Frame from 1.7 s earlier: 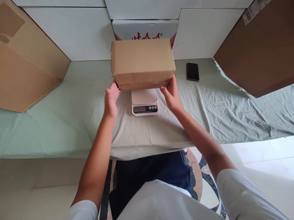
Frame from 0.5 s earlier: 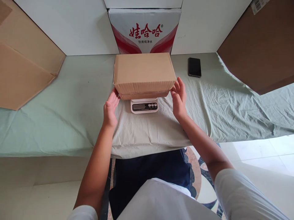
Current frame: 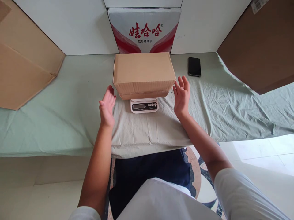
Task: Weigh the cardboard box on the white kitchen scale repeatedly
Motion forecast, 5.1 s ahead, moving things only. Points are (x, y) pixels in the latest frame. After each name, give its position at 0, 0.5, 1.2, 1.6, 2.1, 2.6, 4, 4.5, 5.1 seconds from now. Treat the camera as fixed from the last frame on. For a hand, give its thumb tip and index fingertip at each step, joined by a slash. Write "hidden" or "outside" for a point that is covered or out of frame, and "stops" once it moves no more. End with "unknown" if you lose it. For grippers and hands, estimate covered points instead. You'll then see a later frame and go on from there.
small brown cardboard box: (144, 75) (144, 75) (144, 75) (144, 75) (144, 75) (144, 75) (145, 48) (141, 59) (141, 60)
left hand: (93, 102)/(110, 85) (96, 101)/(110, 85) (96, 100)/(110, 85) (98, 100)/(111, 86) (98, 100)/(111, 86) (97, 101)/(110, 85) (103, 74)/(115, 60) (109, 65)/(121, 61) (105, 66)/(115, 63)
right hand: (180, 88)/(182, 76) (178, 89)/(179, 76) (175, 90)/(174, 77) (174, 90)/(172, 78) (173, 90)/(171, 78) (173, 90)/(170, 78) (168, 74)/(171, 59) (154, 67)/(158, 63) (160, 66)/(162, 62)

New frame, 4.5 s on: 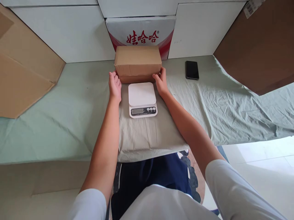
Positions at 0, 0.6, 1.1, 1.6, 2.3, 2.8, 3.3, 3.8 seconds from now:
small brown cardboard box: (138, 64) (138, 66) (138, 66) (138, 65) (139, 68) (141, 81) stops
left hand: (107, 72)/(119, 67) (103, 72)/(114, 69) (99, 74)/(117, 70) (110, 72)/(119, 70) (115, 102)/(111, 85) (116, 110)/(113, 97) (117, 110)/(113, 97) (112, 109)/(108, 96)
right hand: (152, 72)/(155, 67) (157, 71)/(159, 66) (157, 72)/(159, 67) (153, 73)/(156, 67) (162, 90)/(164, 77) (162, 101)/(166, 90) (164, 100)/(166, 88) (166, 100)/(168, 86)

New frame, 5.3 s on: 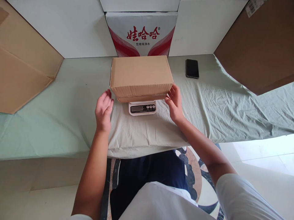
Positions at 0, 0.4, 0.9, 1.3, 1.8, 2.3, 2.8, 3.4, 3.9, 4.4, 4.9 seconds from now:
small brown cardboard box: (142, 79) (142, 79) (142, 79) (142, 79) (142, 79) (142, 79) (142, 79) (143, 77) (141, 46) (139, 61) (139, 62)
left hand: (112, 106)/(107, 92) (114, 108)/(109, 93) (116, 107)/(111, 93) (118, 108)/(112, 93) (119, 109)/(113, 93) (120, 109)/(116, 93) (120, 109)/(115, 93) (120, 108)/(115, 92) (115, 74)/(116, 69) (119, 70)/(121, 71) (110, 72)/(108, 68)
right hand: (166, 98)/(167, 84) (165, 98)/(167, 84) (165, 98)/(167, 85) (165, 98)/(167, 84) (164, 99)/(166, 85) (164, 99)/(167, 85) (164, 99)/(166, 85) (166, 98)/(168, 84) (164, 68)/(168, 58) (153, 69)/(156, 64) (160, 67)/(162, 65)

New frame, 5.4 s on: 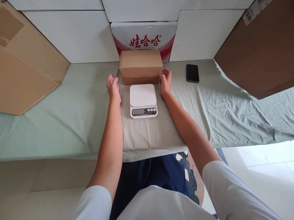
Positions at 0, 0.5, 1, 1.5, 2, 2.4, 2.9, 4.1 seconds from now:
small brown cardboard box: (141, 67) (141, 67) (141, 67) (141, 67) (141, 67) (142, 67) (139, 55) (143, 82)
left hand: (116, 77)/(113, 73) (125, 77)/(123, 72) (127, 78)/(126, 71) (128, 78)/(127, 72) unknown
right hand: (161, 73)/(164, 70) (159, 73)/(162, 69) (157, 73)/(161, 68) (157, 74)/(160, 68) (157, 74)/(160, 69) (154, 75)/(158, 67) (156, 70)/(163, 53) (160, 104)/(168, 84)

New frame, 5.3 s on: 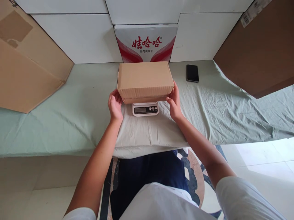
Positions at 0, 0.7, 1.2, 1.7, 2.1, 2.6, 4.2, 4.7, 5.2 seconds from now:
small brown cardboard box: (145, 82) (145, 82) (145, 82) (145, 82) (145, 82) (143, 79) (143, 68) (143, 68) (140, 62)
left hand: (111, 96)/(118, 90) (111, 95)/(117, 89) (111, 95)/(116, 89) (114, 95)/(118, 89) (121, 96)/(119, 103) (120, 94)/(121, 99) unknown
right hand: (167, 98)/(171, 80) (165, 99)/(168, 83) (165, 99)/(167, 83) (165, 99)/(167, 83) (165, 99)/(164, 86) (165, 97)/(165, 83) (161, 71)/(158, 66) (159, 71)/(156, 69) (159, 67)/(156, 61)

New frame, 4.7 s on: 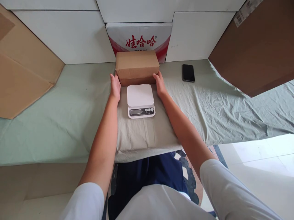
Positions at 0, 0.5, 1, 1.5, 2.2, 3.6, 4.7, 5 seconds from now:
small brown cardboard box: (137, 68) (135, 62) (135, 76) (138, 82) stops
right hand: (155, 72)/(152, 69) (154, 68)/(151, 61) (160, 91)/(159, 75) (163, 99)/(163, 83) (162, 100)/(163, 85) (168, 96)/(167, 83) (167, 96)/(163, 83) (166, 96)/(162, 84)

